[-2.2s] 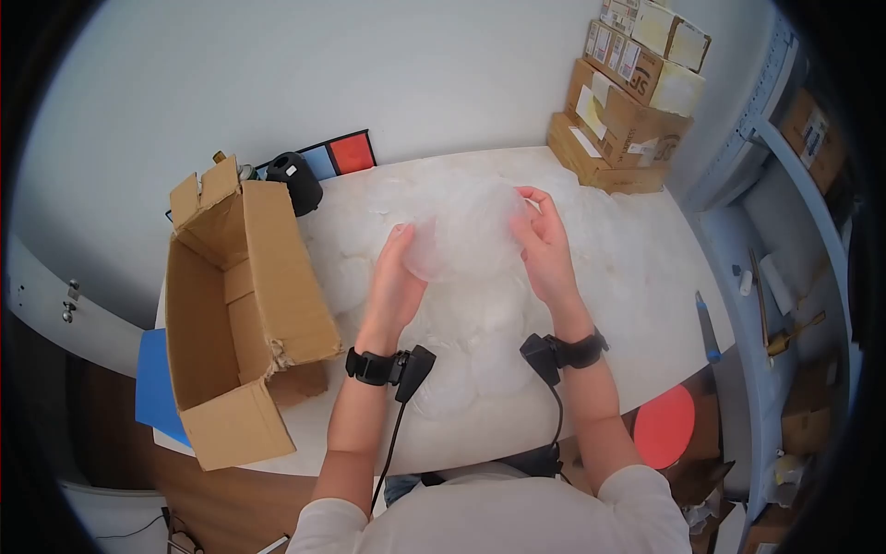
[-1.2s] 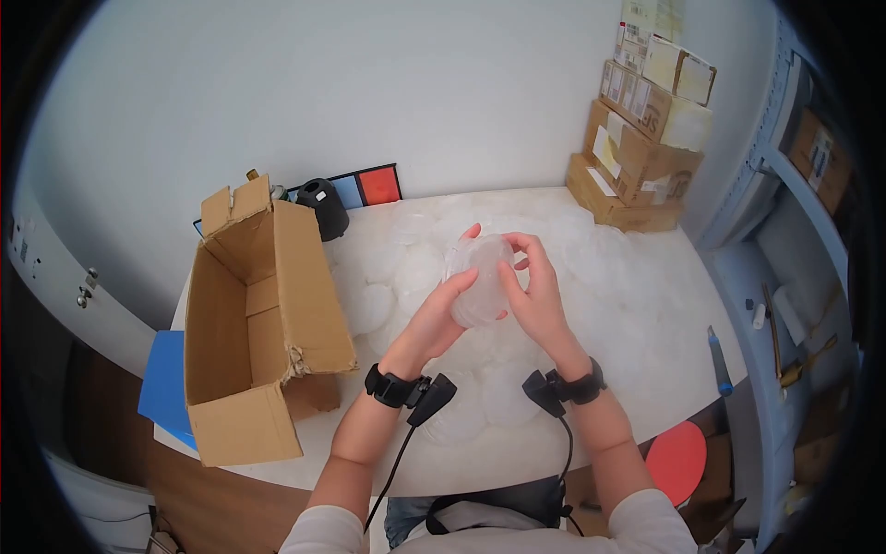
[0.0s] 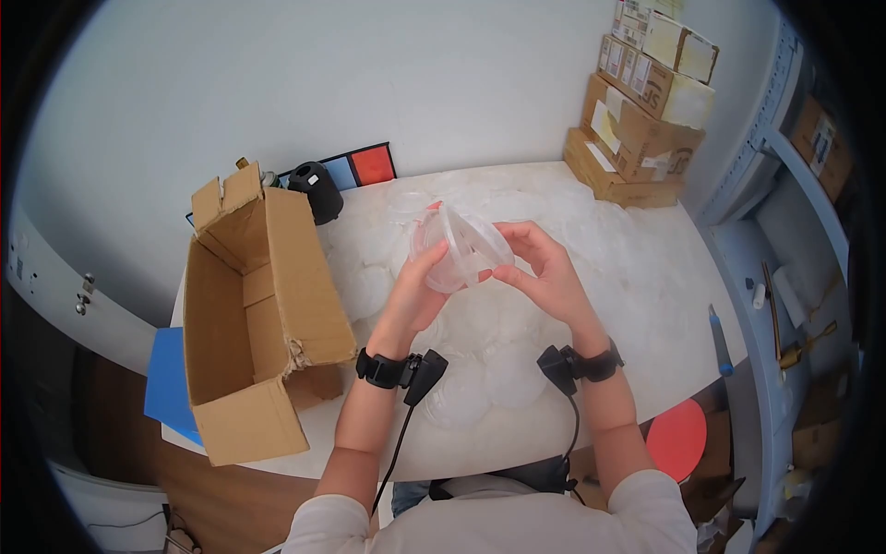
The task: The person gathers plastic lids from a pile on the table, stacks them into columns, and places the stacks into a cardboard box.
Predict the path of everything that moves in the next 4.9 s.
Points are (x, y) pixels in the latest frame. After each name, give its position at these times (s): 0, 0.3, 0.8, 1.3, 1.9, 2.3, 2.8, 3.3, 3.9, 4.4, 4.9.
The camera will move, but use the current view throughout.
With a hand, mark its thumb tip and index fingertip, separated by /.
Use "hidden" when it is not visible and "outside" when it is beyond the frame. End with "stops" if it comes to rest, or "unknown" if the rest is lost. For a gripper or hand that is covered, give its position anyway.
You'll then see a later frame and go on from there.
stack of clear plastic lids: (442, 249) (447, 254) (480, 268) (467, 275) (435, 292) (435, 313) (438, 313) (446, 285) (463, 299) (479, 315) (482, 317)
clear plastic lid: (483, 244) (498, 242) (488, 264) (521, 236) (524, 274) (477, 314) (465, 342) (482, 338) (479, 321) stops
left hand: (442, 237)/(438, 204) (442, 241)/(445, 210) (461, 246)/(493, 233) (462, 271)/(478, 233) (428, 274)/(431, 251) (449, 317)/(435, 263) (442, 318)/(437, 250) (428, 286)/(443, 223) (444, 280)/(482, 248) (461, 276)/(508, 269) (460, 278)/(508, 282)
right hand: (493, 272)/(494, 238) (517, 243)/(517, 232) (510, 239)/(508, 226) (556, 217)/(546, 212) (557, 276)/(561, 268) (512, 345)/(522, 346) (490, 366)/(497, 367) (512, 346)/(519, 343) (501, 314)/(495, 305) (506, 289)/(507, 280) (505, 295)/(508, 285)

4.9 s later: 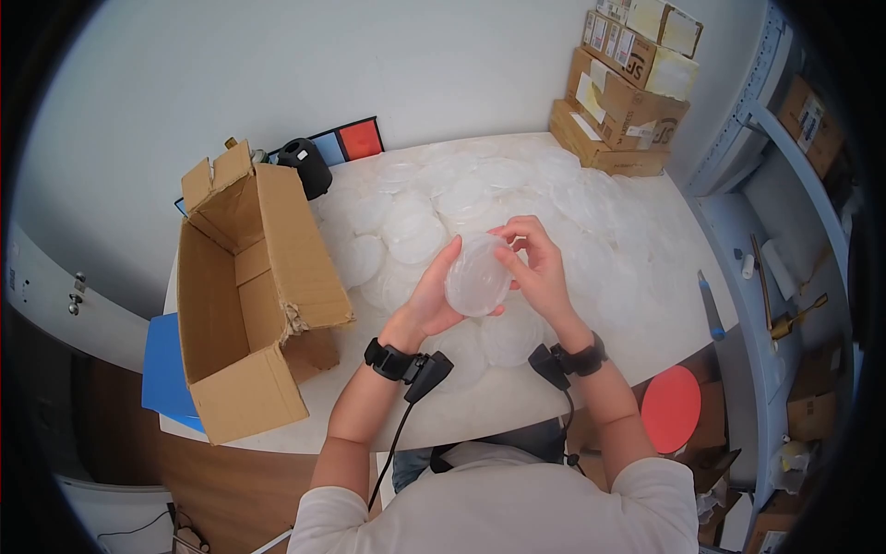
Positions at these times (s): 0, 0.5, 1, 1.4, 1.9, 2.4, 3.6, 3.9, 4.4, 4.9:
stack of clear plastic lids: (476, 274) (457, 260) (438, 248) (439, 244) (456, 252) (466, 260) (450, 258) (464, 263) (467, 266) (467, 271)
clear plastic lid: hidden (573, 196) (558, 175) (478, 255) (486, 264) (498, 269) (488, 270) (493, 264) (493, 267) hidden
left hand: (454, 235)/(501, 240) (471, 270)/(472, 226) (454, 247)/(443, 209) (459, 247)/(427, 198) (461, 251)/(464, 202) (482, 270)/(474, 212) (458, 265)/(459, 216) (474, 265)/(472, 220) (487, 271)/(476, 229) (495, 286)/(481, 233)
right hand: (498, 252)/(501, 241) (550, 218)/(568, 193) (565, 198)/(561, 178) (468, 282)/(464, 235) (469, 318)/(483, 221) (480, 310)/(487, 234) (468, 309)/(472, 231) (465, 307)/(477, 223) (466, 318)/(478, 226) (447, 334)/(468, 227)

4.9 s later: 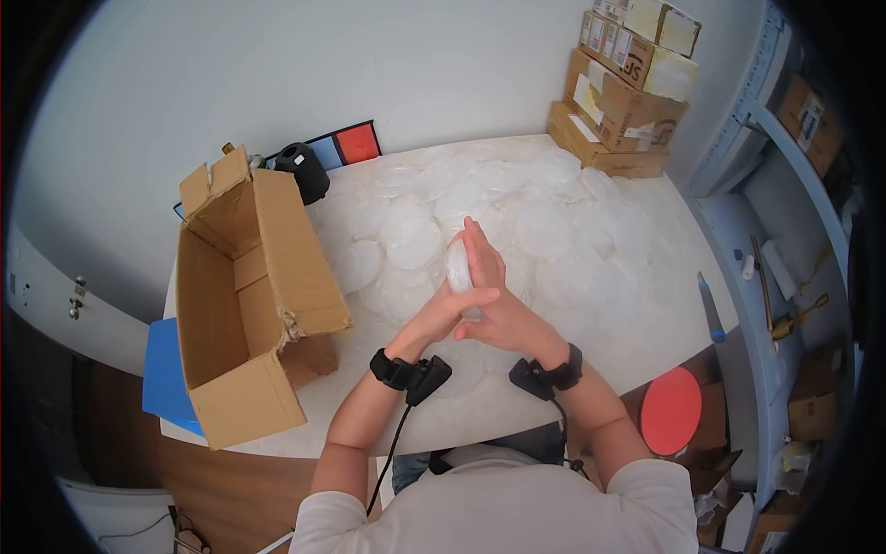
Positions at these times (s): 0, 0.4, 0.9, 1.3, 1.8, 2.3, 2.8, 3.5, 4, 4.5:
stack of clear plastic lids: (462, 277) (434, 257) (469, 275) (475, 281) (425, 252) (426, 252) (461, 261) (438, 248) (443, 250) (433, 245)
clear plastic lid: hidden (534, 242) (484, 285) (482, 279) hidden hidden hidden hidden hidden hidden
small stack of clear plastic lids: (507, 344) (507, 344) (507, 344) (507, 344) (507, 344) (519, 286) (507, 229) (473, 226) (457, 248) (462, 250)
left hand: (490, 292)/(477, 237) (452, 261)/(442, 224) (444, 258)/(486, 230) (464, 278)/(496, 256) (431, 241)/(441, 236) (436, 240)/(444, 236) (446, 251)/(465, 227) (422, 233)/(454, 215) (415, 231)/(461, 219) (446, 249)/(433, 210)
right hand: (443, 340)/(463, 233) (519, 260)/(529, 221) (481, 266)/(481, 243) (478, 251)/(479, 231) (521, 378)/(479, 333) (521, 301)/(512, 278) (497, 241)/(503, 226) (487, 218)/(504, 189) (464, 247)/(470, 210) (453, 278)/(472, 203)

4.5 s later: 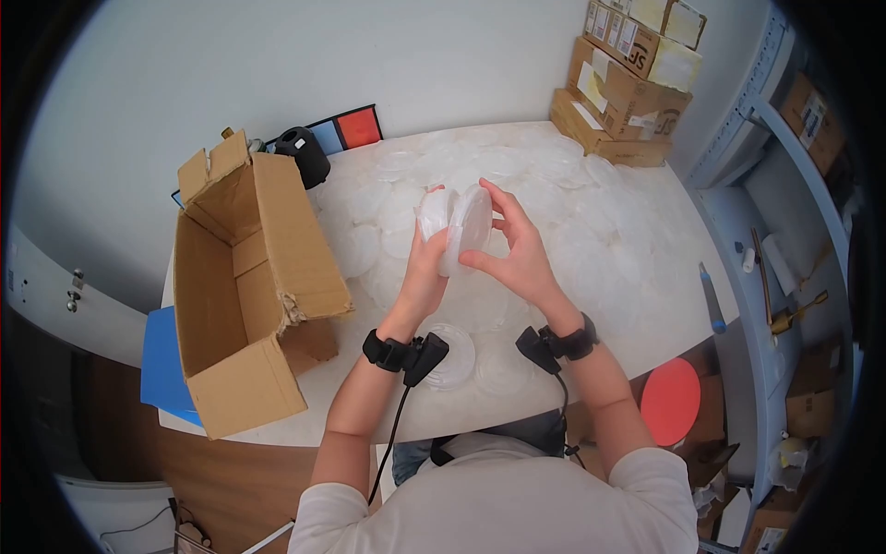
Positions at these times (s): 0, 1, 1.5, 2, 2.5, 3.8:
stack of clear plastic lids: (438, 227) (459, 235) (407, 217) (420, 224) (470, 257) (398, 214)
left hand: (451, 230)/(438, 192) (472, 251)/(458, 188) (416, 217)/(414, 189) (412, 216)/(440, 201) (467, 285)/(484, 220) (402, 211)/(409, 196)
right hand: (459, 260)/(478, 185) (460, 298)/(479, 200) (486, 301)/(487, 222) (493, 269)/(496, 248) (486, 243)/(493, 213) (497, 212)/(505, 202)

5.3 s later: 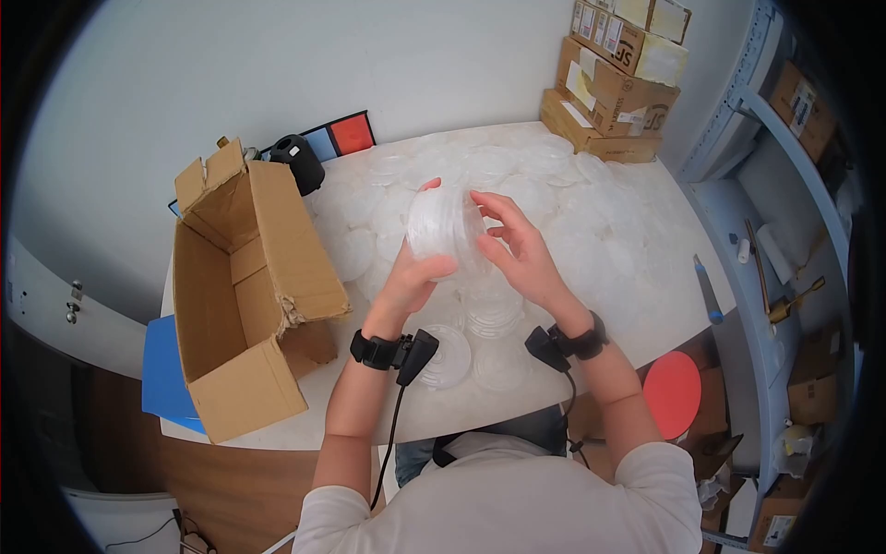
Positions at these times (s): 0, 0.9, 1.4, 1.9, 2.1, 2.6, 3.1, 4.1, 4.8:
stack of clear plastic lids: (439, 233) (438, 239) (430, 236) (444, 238) (451, 240) (453, 242) (454, 243) (390, 216) (382, 214)
left hand: (446, 256)/(437, 185) (462, 275)/(436, 181) (450, 271)/(430, 178) (470, 283)/(445, 186) (474, 286)/(453, 189) unknown
right hand: (474, 244)/(479, 188) (469, 294)/(474, 200) (474, 295)/(479, 207) (474, 290)/(482, 200) (473, 292)/(480, 198) (476, 289)/(490, 195) (471, 294)/(481, 200) (518, 222)/(522, 168) (475, 305)/(437, 258)

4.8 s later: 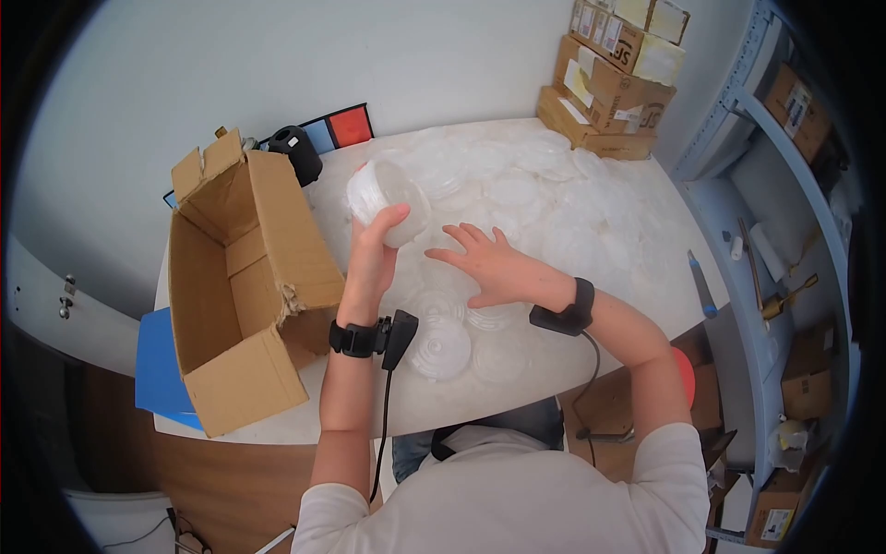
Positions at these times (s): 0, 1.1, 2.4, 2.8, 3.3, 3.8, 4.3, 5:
stack of clear plastic lids: (385, 202) (425, 228) (459, 243) (470, 247) (461, 248) (472, 258) (469, 285) (448, 218)
bunch of clear plastic lids: hidden (511, 200) (537, 176) (527, 178) (522, 189) (504, 197) (507, 215) (501, 224)
left hand: (392, 203)/(392, 181) (407, 252)/(429, 192) (453, 271)/(471, 201) (472, 293)/(482, 204) (458, 291)/(478, 202) (467, 306)/(488, 213) (451, 338)/(504, 243) (468, 247)/(440, 179)
right hand: (475, 296)/(438, 248) (526, 199)/(510, 174) (546, 163)/(538, 155) (535, 170)/(532, 154) (531, 182)/(537, 174) (499, 223)/(521, 206) (504, 257)/(496, 174) (480, 277)/(491, 179)

